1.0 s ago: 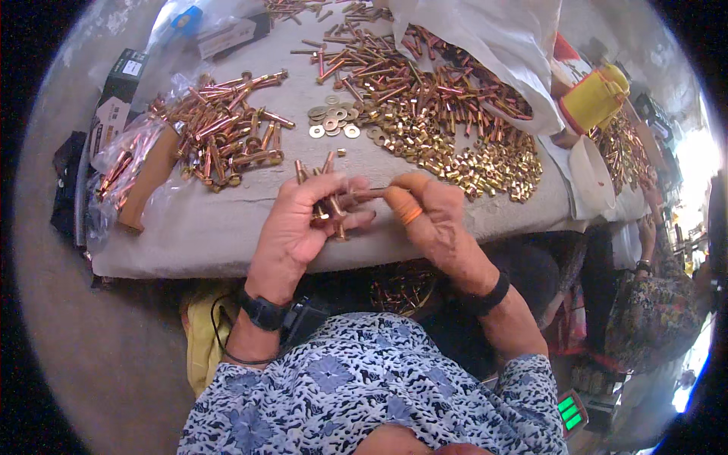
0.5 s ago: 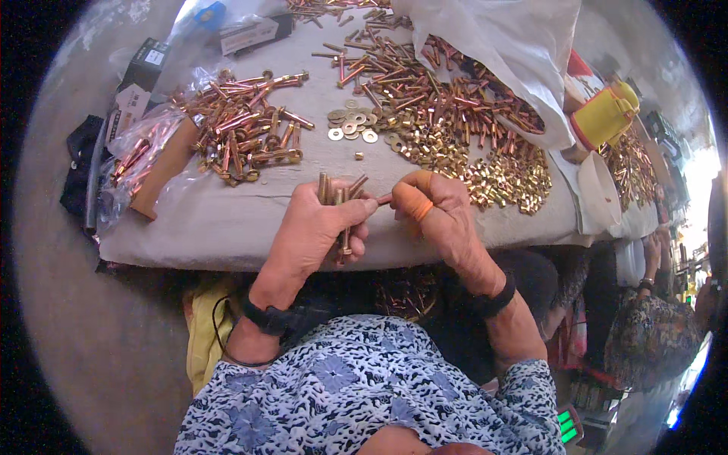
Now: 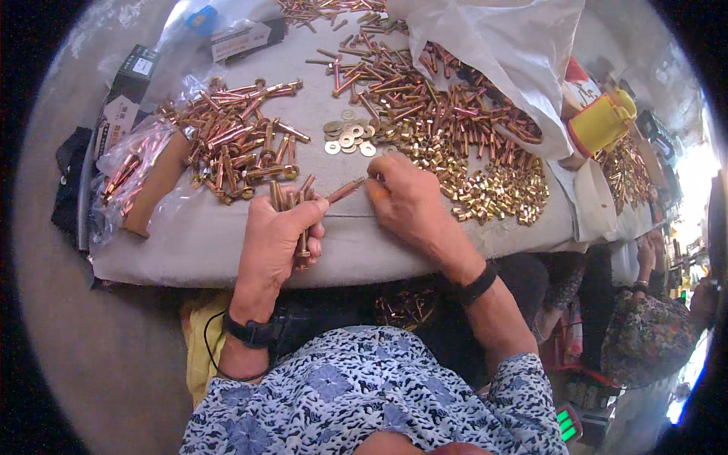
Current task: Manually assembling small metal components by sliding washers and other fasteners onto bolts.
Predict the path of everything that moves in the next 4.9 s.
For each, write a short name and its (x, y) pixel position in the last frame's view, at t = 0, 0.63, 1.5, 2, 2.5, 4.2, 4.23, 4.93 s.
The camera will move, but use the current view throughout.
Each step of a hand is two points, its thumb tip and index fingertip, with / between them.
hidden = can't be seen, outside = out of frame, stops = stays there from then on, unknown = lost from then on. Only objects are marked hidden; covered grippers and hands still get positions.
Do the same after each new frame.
bunch of brass bolts: (297, 214) (310, 213) stops
copper-colored bolt sleeve: (342, 192) (359, 205) (361, 207) (360, 212) (363, 215) (360, 204) stops
small brass nut: (374, 177) (383, 196) (387, 196) (384, 207) hidden hidden hidden hidden
left hand: (322, 201)/(318, 205) (339, 210)/(333, 216) (341, 214)/(335, 221) (340, 216)/(334, 221) (343, 218)/(337, 222) (340, 211)/(338, 215) stops
right hand: (372, 180)/(372, 170) (389, 200)/(379, 191) (399, 194)/(384, 184) (390, 210)/(386, 203) (391, 203)/(395, 212) (421, 169)/(424, 161) (415, 170)/(417, 162) (401, 180)/(407, 173)

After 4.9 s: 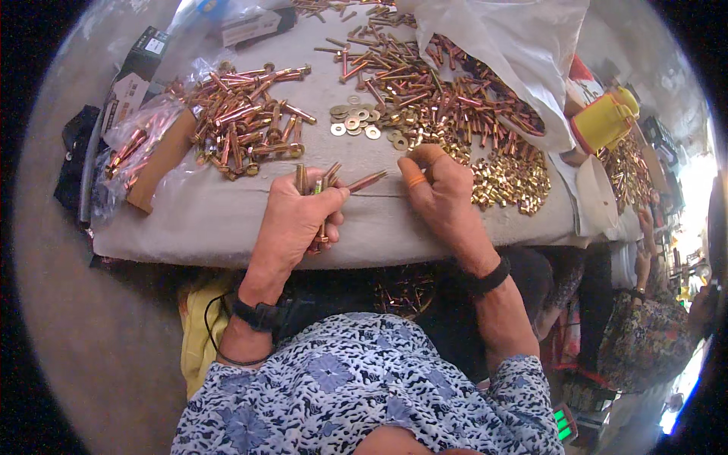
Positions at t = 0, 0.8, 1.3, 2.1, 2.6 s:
copper-colored bolt sleeve: (364, 182) (367, 187) (369, 196) stops
small brass nut: hidden (396, 175) (391, 191) (391, 189) (385, 191)
right hand: (405, 163)/(412, 158) (400, 181)/(398, 168) (399, 187)/(398, 181) (399, 191)/(394, 185) (393, 188)/(395, 189)

